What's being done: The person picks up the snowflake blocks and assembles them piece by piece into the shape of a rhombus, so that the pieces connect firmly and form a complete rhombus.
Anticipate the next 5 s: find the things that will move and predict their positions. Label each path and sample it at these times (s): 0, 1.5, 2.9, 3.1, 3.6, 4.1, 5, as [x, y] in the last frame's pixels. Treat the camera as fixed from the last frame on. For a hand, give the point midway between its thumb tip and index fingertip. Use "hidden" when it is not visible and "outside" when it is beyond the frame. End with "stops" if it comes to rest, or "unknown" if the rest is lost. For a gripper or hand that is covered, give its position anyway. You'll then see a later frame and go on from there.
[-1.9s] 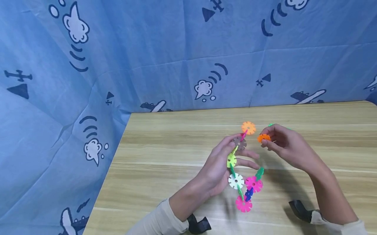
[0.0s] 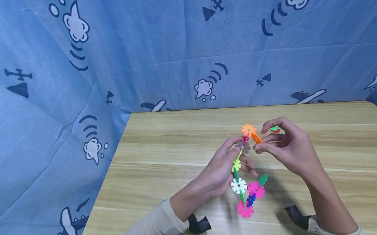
orange snowflake block: [256, 138] [254, 140] [253, 139] [252, 137] [252, 137] [253, 136] [250, 133]
green snowflake block: [287, 131] [287, 131] [287, 131] [271, 133] [261, 148] [265, 151] [257, 143]
green snowflake block: [275, 129] [275, 129] [275, 129] [267, 126] stops
red snowflake block: [277, 131] [277, 131] [277, 131] [263, 128] stops
right hand: [264, 141] [256, 142] [283, 138] [275, 145] [269, 148] [267, 153] [266, 145]

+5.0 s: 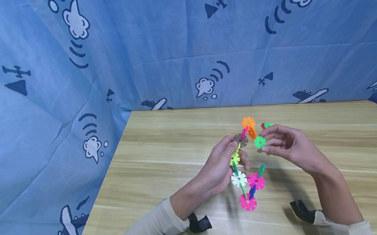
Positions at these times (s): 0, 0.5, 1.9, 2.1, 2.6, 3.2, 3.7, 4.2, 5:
green snowflake block: [268, 125] [268, 125] [268, 125] [268, 125] [268, 125] [268, 125] [268, 125] [266, 124] [265, 141]
right hand: [268, 144] [267, 148] [263, 142] [262, 141] [264, 140] [270, 128] [276, 130] [273, 123] [269, 144]

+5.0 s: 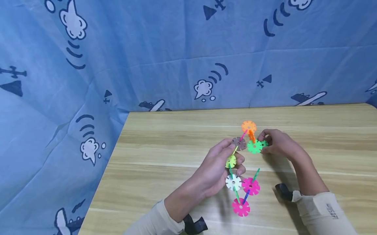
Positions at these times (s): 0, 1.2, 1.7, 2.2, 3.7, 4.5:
multicolored snowflake block assembly: [242, 168] [238, 162] [237, 159] [236, 159] [238, 163] [238, 160]
orange snowflake block: [252, 136] [245, 130] [241, 127] [238, 126] [239, 128] [238, 124]
green snowflake block: [254, 147] [249, 141] [244, 137] [241, 136] [245, 139] [244, 134]
green snowflake block: [263, 144] [265, 141] [254, 145] [250, 142] [249, 147] [249, 145]
left hand: [246, 147] [239, 141] [241, 136] [239, 136] [244, 141] [242, 139]
right hand: [268, 147] [272, 143] [264, 149] [261, 149] [252, 148] [266, 146]

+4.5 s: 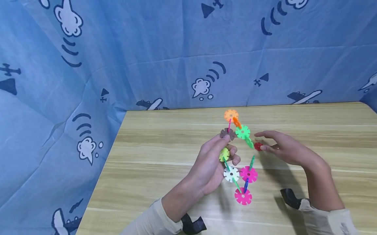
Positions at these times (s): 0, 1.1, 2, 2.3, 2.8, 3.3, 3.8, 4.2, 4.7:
orange snowflake block: [237, 122] [231, 120] [231, 119] [230, 119] [233, 118] [235, 123] [231, 121] [233, 121] [236, 117]
green snowflake block: [243, 132] [236, 129] [236, 128] [236, 127] [239, 126] [240, 132] [236, 130] [237, 129] [240, 127]
green snowflake block: [249, 142] [242, 138] [242, 137] [243, 134] [247, 134] [247, 141] [243, 137] [245, 137] [247, 136]
red snowflake block: [258, 146] [258, 138] [250, 145] [249, 143] [252, 144] [253, 152] [248, 148] [250, 147] [252, 147]
left hand: [240, 137] [237, 132] [235, 131] [235, 132] [239, 132] [240, 136] [238, 134] [239, 133] [256, 149]
right hand: [263, 144] [261, 141] [257, 142] [256, 142] [260, 139] [255, 145] [251, 143] [253, 139] [255, 140]

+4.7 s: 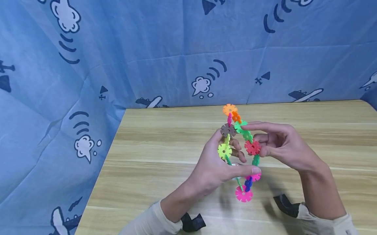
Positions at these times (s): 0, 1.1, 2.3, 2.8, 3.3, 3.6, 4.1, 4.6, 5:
multicolored snowflake block assembly: [239, 152] [236, 149] [230, 144] stops
orange snowflake block: [236, 117] [237, 115] [231, 109] [236, 107] [229, 107] stops
green snowflake block: [240, 127] [242, 127] [237, 120] [241, 119] [236, 118] stops
green snowflake block: [247, 136] [248, 137] [242, 131] stops
red snowflake block: [253, 147] [252, 148] [244, 141] stops
left hand: [256, 150] [253, 148] [247, 141] stops

